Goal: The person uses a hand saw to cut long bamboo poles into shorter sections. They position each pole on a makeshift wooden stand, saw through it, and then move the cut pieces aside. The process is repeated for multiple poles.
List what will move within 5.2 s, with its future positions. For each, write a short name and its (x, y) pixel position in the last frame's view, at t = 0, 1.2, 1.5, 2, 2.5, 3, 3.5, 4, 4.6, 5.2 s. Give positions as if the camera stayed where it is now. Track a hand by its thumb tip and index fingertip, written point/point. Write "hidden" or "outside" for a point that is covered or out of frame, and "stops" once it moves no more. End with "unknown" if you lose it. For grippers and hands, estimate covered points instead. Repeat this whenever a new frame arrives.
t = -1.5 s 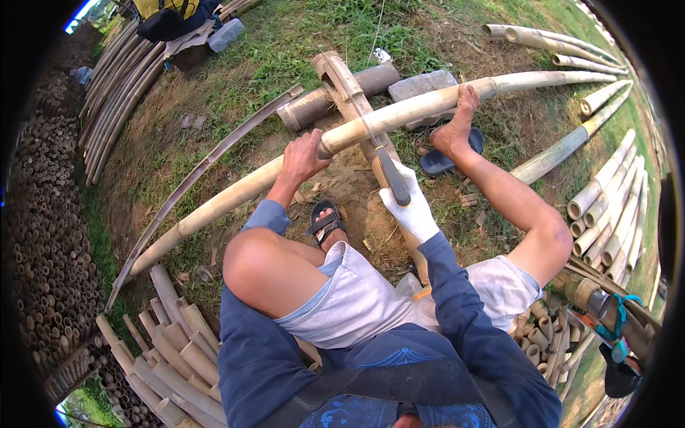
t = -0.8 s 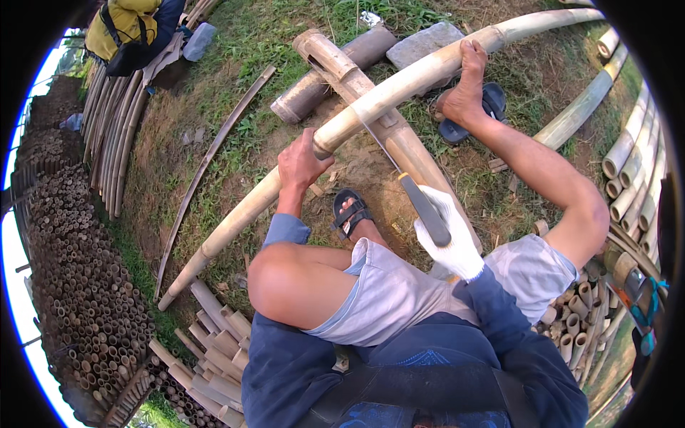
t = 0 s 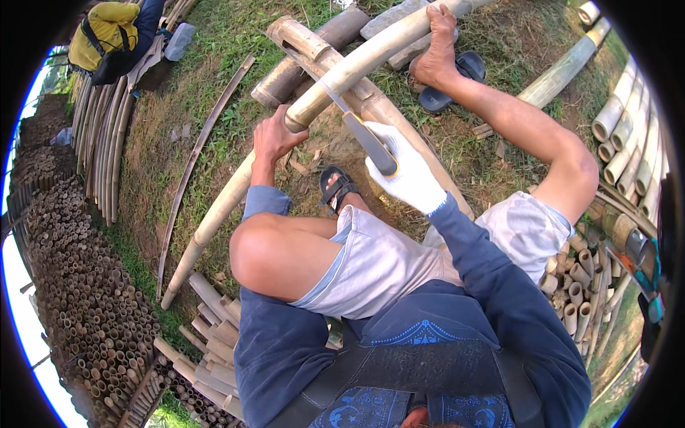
hand saw with yellow and black handle: (341, 105) (396, 171) (331, 80) (346, 102) (369, 139) (343, 115) (381, 157) (366, 135) (382, 153) (403, 182)
long bamboo pole: (462, 4) outside outside (478, 1) (474, 3) (474, 8) (471, 4) (470, 4) (476, 13) (472, 10)
shorter pale bamboo section: (219, 209) (222, 211) (219, 207) (225, 202) (225, 208) (224, 217) (223, 215) (218, 219) (223, 220) (224, 222)
left hand: (306, 132)/(288, 108) (310, 135)/(293, 113) (311, 131)/(294, 107) (308, 134)/(292, 112) (305, 139)/(291, 117) (310, 144)/(295, 120) (312, 138)/(294, 116) (311, 136)/(292, 115) (310, 140)/(299, 121) (312, 145)/(295, 124)
right hand: (370, 164)/(370, 129) (422, 231)/(424, 197) (355, 133)/(355, 100) (376, 164)/(377, 129) (404, 217)/(405, 176) (378, 179)/(378, 143) (413, 223)/(416, 183) (402, 202)/(404, 163) (427, 235)/(433, 198) (436, 252)/(439, 216)

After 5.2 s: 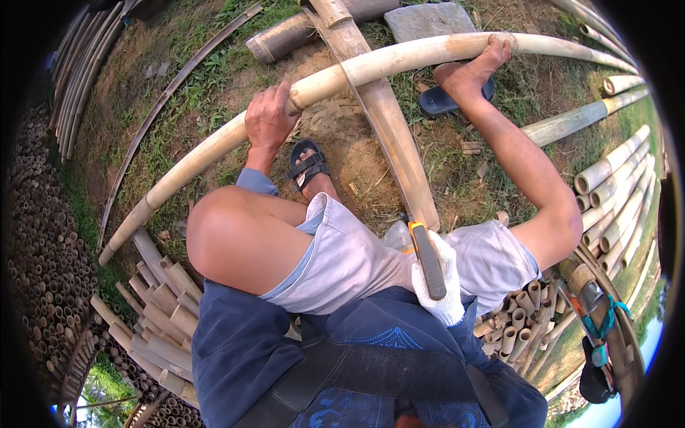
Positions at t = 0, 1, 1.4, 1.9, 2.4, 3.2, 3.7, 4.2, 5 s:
hand saw with yellow and black handle: (394, 177) (379, 147) (367, 108) (361, 141) (382, 182) (347, 97) (351, 106) (355, 121) (334, 109)
long bamboo pole: (520, 43) (525, 42) (534, 52) (523, 48) (510, 38) (523, 48) (522, 48) (517, 45) (514, 40)
left hand: (300, 109)/(291, 81) (302, 103)/(292, 76) (301, 103)/(292, 76) (296, 114)/(281, 85) (321, 102)/(310, 79) (325, 98)/(315, 74) (324, 96)/(314, 75) (321, 96)/(310, 76) (307, 113)/(297, 86)
right hand: (409, 256)/(423, 222) (393, 213)/(406, 176) (382, 176)/(395, 139) (378, 218)/(393, 182) (398, 264)/(407, 233) (363, 166)/(371, 133) (369, 176)/(378, 142) (374, 190)/(381, 158) (351, 170)/(357, 140)

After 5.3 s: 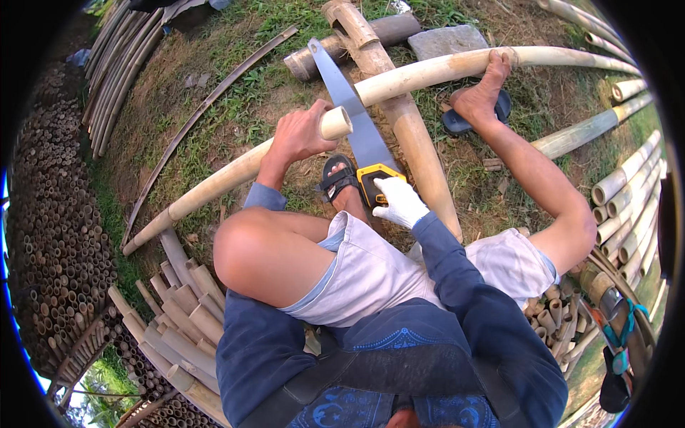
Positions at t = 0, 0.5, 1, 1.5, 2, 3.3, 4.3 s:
hand saw with yellow and black handle: (360, 131) (325, 97) (323, 106) (318, 98) (324, 131) (324, 131) (349, 47)
shorter pale bamboo section: (214, 186) (198, 206) (220, 195) (171, 240) (193, 397) hidden hidden
left hand: (335, 140)/(329, 109) (228, 164)/(204, 181) (215, 182)/(229, 172) (178, 225)/(181, 213) (199, 413)/(191, 403) (317, 144)/(307, 132) (354, 27)/(362, 24)
right hand: (375, 209)/(376, 176) (401, 106)/(411, 81) (453, 84)/(494, 59) (413, 62)/(415, 55) (88, 197)/(99, 183) (475, 155)/(467, 145) (397, 143)/(382, 106)

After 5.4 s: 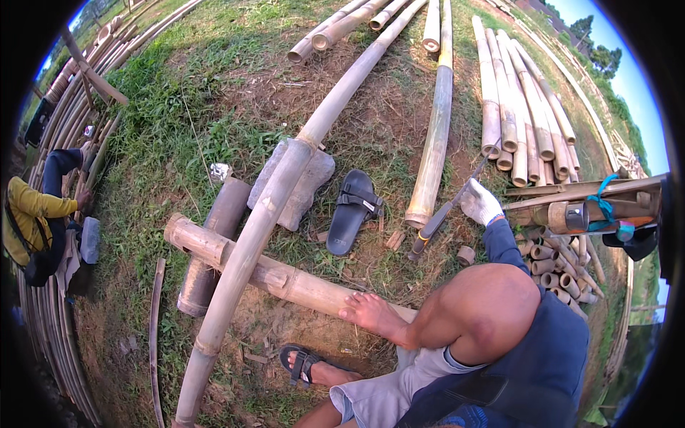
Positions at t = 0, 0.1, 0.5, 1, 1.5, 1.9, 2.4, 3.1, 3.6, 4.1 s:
hand saw with yellow and black handle: (447, 209) (458, 198) (454, 204) (387, 280) stops
long bamboo pole: (265, 214) (255, 227) (252, 239) (235, 305) (202, 331) (202, 332) (193, 361) (180, 417) stops
split bamboo strip: (154, 342) (154, 342) (154, 342) (154, 342) (154, 373) (164, 382) (141, 368) (184, 420) (181, 407) (184, 388)
left hand: (194, 420)/(170, 413) (195, 407)/(168, 401) (232, 313)/(208, 287) outside/(177, 421) (176, 312)/(160, 295) (178, 307)/(167, 298) (150, 289)/(139, 283) (247, 352)/(222, 337) (204, 351)/(200, 347) (214, 334)/(200, 322)
right hand: (469, 180)/(461, 183) (477, 181)/(467, 183) (471, 176)/(467, 177) (344, 175)/(312, 156) (298, 205)/(255, 194) (291, 193)/(256, 188) (270, 206)/(239, 198) (279, 304)/(271, 298) (285, 273)/(249, 266) (267, 240)/(233, 240)

